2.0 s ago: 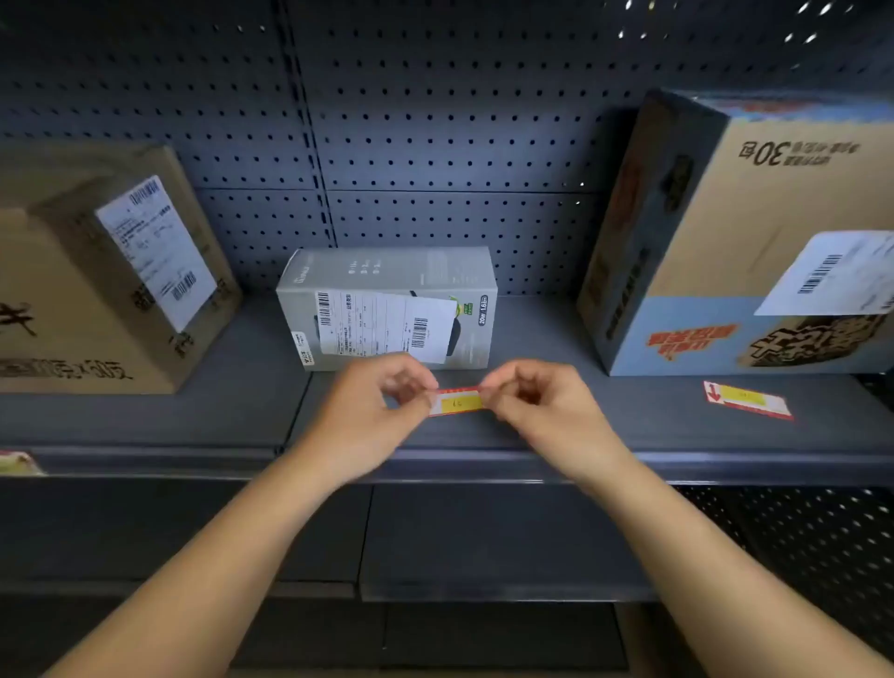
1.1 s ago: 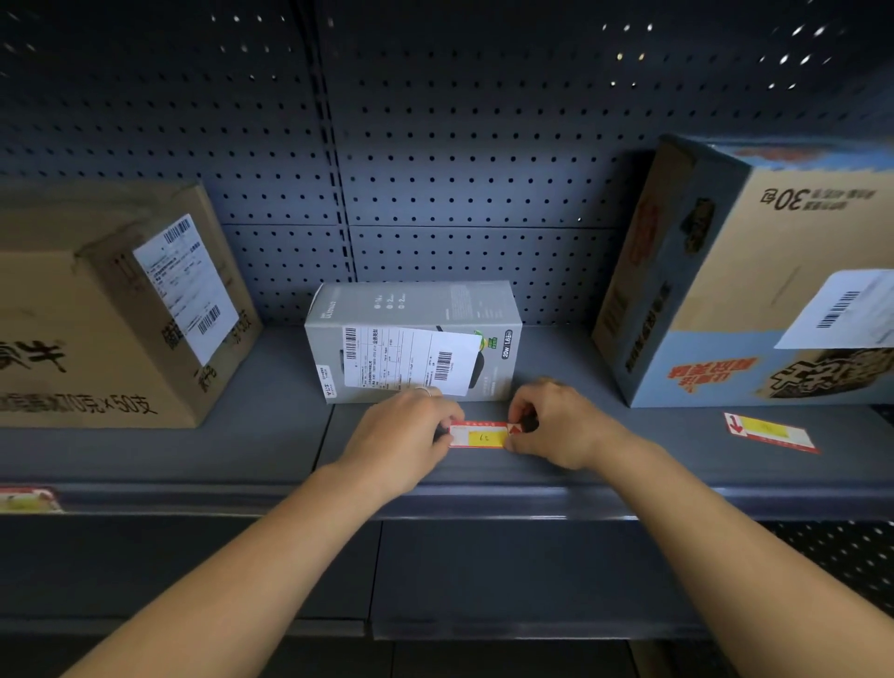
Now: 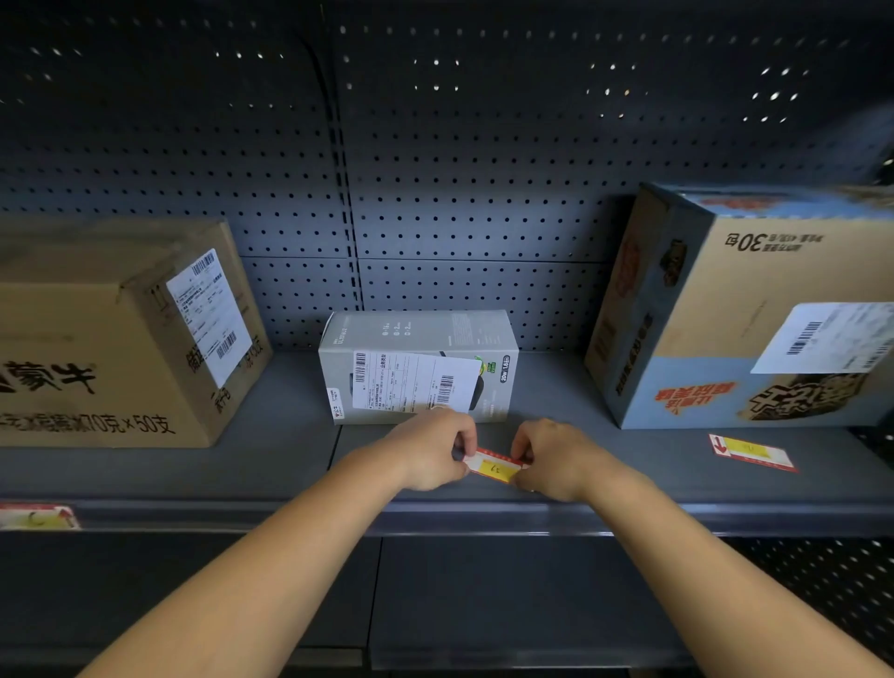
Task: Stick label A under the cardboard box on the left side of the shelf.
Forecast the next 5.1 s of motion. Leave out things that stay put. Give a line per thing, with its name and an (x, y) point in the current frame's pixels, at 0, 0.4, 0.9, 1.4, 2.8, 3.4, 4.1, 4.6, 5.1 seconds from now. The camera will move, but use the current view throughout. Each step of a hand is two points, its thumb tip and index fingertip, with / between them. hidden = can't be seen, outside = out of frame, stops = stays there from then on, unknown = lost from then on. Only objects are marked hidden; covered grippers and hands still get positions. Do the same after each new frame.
red and yellow label A: (493, 466) (497, 468) (485, 439) (478, 435) (538, 458) (424, 500) (116, 554) outside outside
left hand: (465, 470)/(473, 458) (473, 470)/(483, 445) (441, 446)/(452, 439) (441, 427)/(430, 416) (477, 457)/(496, 438) (356, 495)/(373, 486) (64, 540)/(70, 531) outside outside
right hand: (514, 474)/(514, 453) (518, 486)/(520, 457) (506, 460)/(515, 434) (508, 451)/(505, 431) (587, 452)/(584, 466) (482, 488)/(469, 511) (195, 539)/(155, 567) (55, 523)/(7, 554) outside

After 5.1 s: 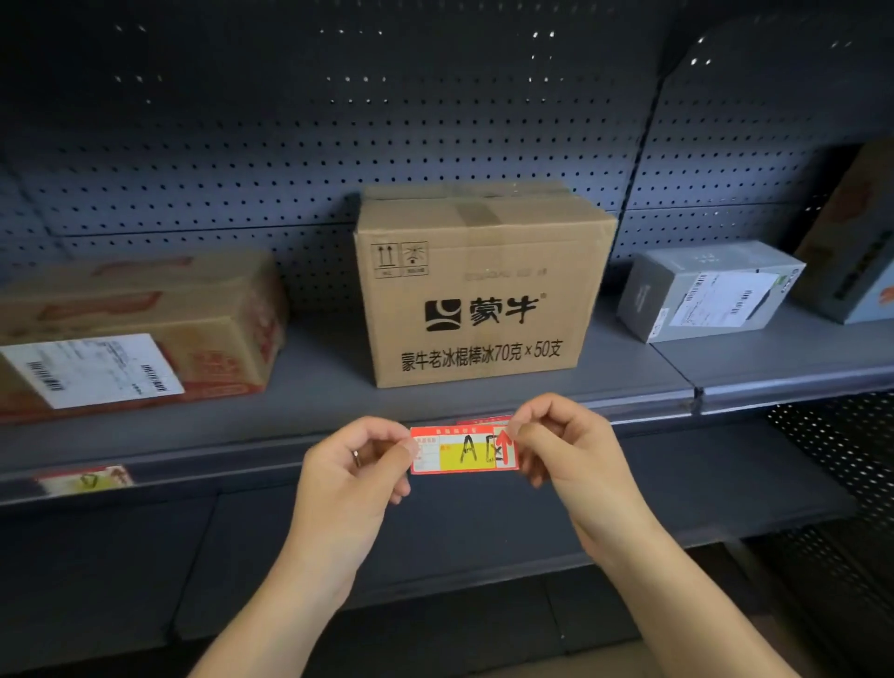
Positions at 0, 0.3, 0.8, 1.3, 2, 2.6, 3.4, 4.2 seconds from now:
red and yellow label A: (464, 449) (405, 449) (259, 477) (25, 497) outside outside (46, 462) (54, 465)
red and yellow label D: (87, 481) (87, 481) (87, 481) (80, 481) (72, 482) (127, 447) (97, 514) (97, 515)
left hand: (407, 448)/(420, 446) (347, 448)/(357, 444) (205, 476)/(211, 463) outside outside outside (2, 465)/(2, 463) (8, 474)/(1, 474)
right hand: (513, 429)/(506, 437) (466, 428)/(453, 432) (314, 447)/(300, 461) (101, 484)/(81, 496) (105, 476)/(101, 465) (163, 444)/(115, 438) (101, 451)/(90, 463) (102, 455)/(98, 461)

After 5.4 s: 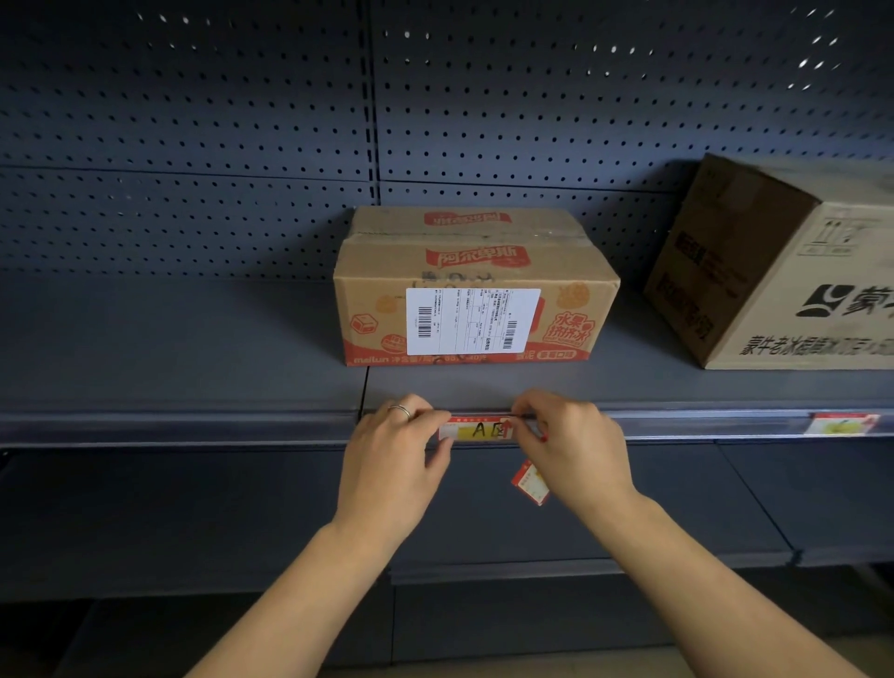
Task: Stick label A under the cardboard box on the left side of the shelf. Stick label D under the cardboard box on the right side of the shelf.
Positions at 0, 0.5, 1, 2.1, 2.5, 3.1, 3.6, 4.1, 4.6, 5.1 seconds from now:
red and yellow label A: (475, 428) (477, 428) (494, 425) (494, 425) (494, 425) hidden hidden hidden hidden hidden
red and yellow label D: (532, 481) (533, 482) (524, 441) (621, 411) (830, 428) outside outside outside outside outside
left hand: (445, 441)/(448, 418) (451, 444)/(451, 424) (497, 442)/(512, 449) (580, 400)/(593, 402) (788, 412)/(810, 419) outside outside outside outside outside
right hand: (519, 419)/(520, 422) (519, 421)/(513, 420) (540, 379)/(527, 397) (674, 407)/(668, 424) (881, 424)/(871, 440) outside outside outside outside outside

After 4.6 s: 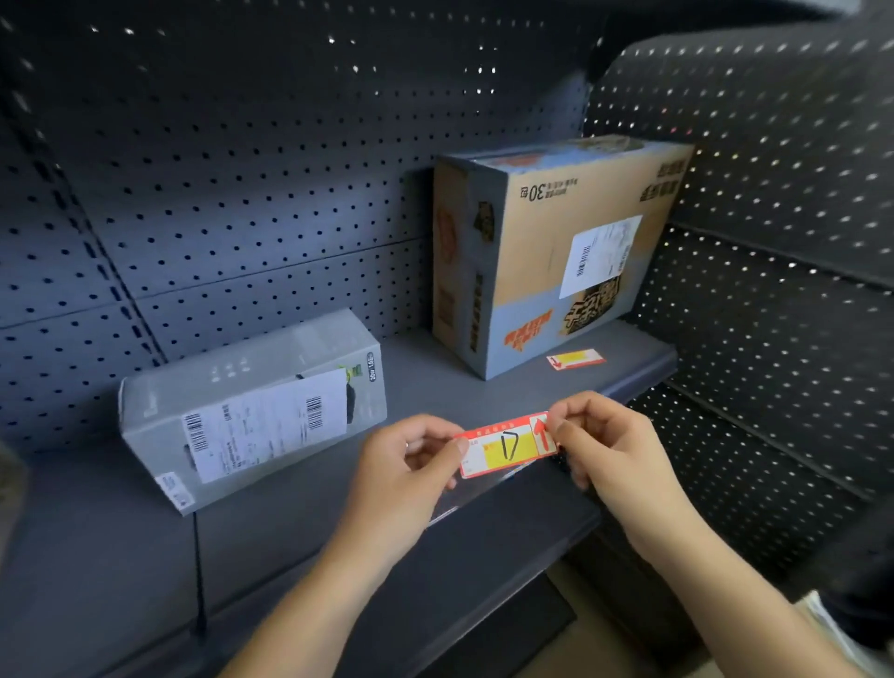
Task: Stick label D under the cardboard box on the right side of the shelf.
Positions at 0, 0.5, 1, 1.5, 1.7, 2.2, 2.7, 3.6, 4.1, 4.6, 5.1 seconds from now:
red and yellow label D: (507, 445) (586, 386) (659, 356) (641, 363) (630, 366) (621, 375) (622, 385) (626, 394) stops
left hand: (459, 443)/(471, 445) (558, 381)/(569, 380) (643, 352)/(653, 348) (624, 365)/(637, 362) (614, 370)/(622, 365) (611, 391)/(613, 385) (612, 401)/(615, 392) (621, 408)/(622, 403) (632, 421)/(617, 403) (636, 422)/(621, 398) (605, 375)/(604, 364)
right hand: (554, 420)/(547, 431) (621, 361)/(621, 367) (686, 333)/(687, 336) (667, 341)/(673, 341) (657, 341)/(664, 344) (646, 353)/(652, 354) (649, 368)/(655, 365) (649, 382)/(653, 378) (654, 377)/(657, 372) (656, 379)/(652, 376) (662, 368)/(655, 365)

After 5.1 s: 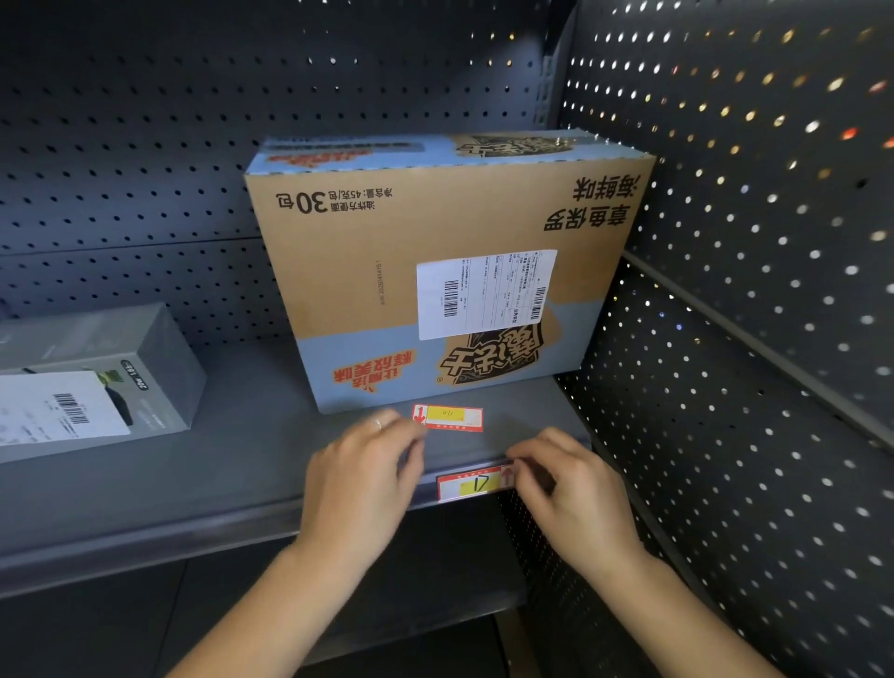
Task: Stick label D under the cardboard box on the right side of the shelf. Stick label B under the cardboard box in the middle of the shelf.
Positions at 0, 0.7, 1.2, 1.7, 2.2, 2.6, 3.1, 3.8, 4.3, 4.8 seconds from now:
red and yellow label B: (448, 417) (458, 411) (462, 409) (464, 400) (435, 422) (270, 472) outside outside outside outside
left hand: (417, 457)/(423, 442) (416, 416)/(437, 411) (440, 393)/(455, 393) (418, 408)/(419, 404) (388, 435)/(392, 430) (217, 489)/(215, 488) outside outside outside outside
right hand: (517, 468)/(511, 461) (510, 431)/(503, 430) (498, 410)/(491, 426) (503, 406)/(499, 418) (481, 418)/(475, 429) (342, 461)/(330, 469) (22, 608)/outside outside outside outside

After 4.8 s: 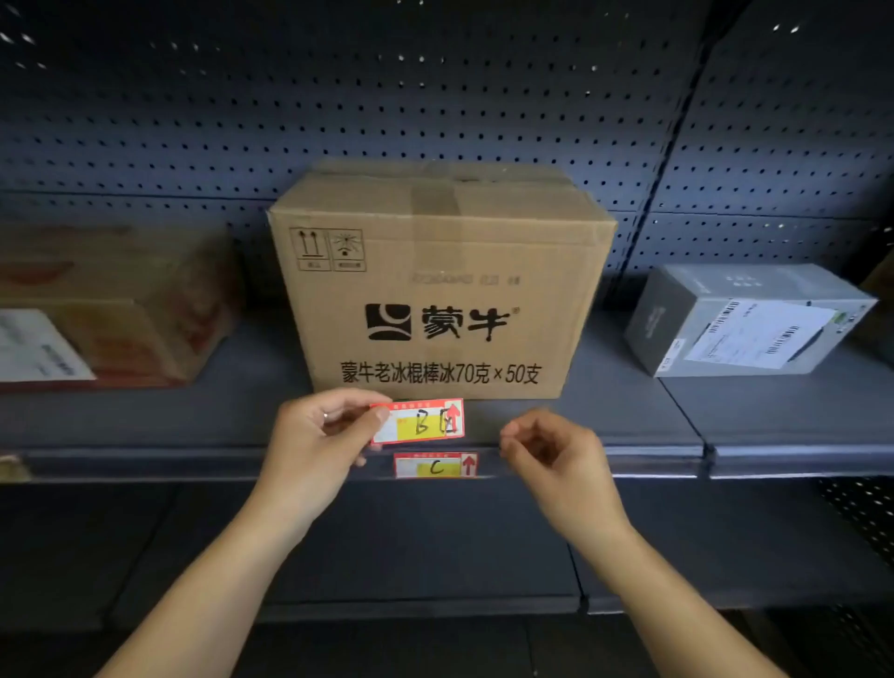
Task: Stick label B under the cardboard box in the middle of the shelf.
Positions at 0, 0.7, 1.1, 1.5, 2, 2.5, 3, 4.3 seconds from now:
red and yellow label B: (418, 421) (392, 428) (398, 420) (402, 428) (429, 439) (430, 454) (431, 444) (431, 452)
red and yellow label C: (434, 466) (432, 463) (532, 432) (544, 460) (486, 498) (492, 510) (494, 504) (492, 502)
left hand: (381, 413)/(394, 406) (360, 422)/(368, 413) (363, 420)/(370, 417) (370, 431)/(376, 424) (397, 439)/(402, 432) (398, 453)/(394, 450) (391, 445)/(393, 444) (392, 456)/(387, 453)
right hand: (508, 445)/(503, 447) (472, 456)/(467, 460) (555, 428)/(524, 420) (519, 419)/(525, 452) (469, 430)/(467, 441) (465, 450)/(471, 458) (471, 439)/(477, 447) (473, 437)/(483, 447)

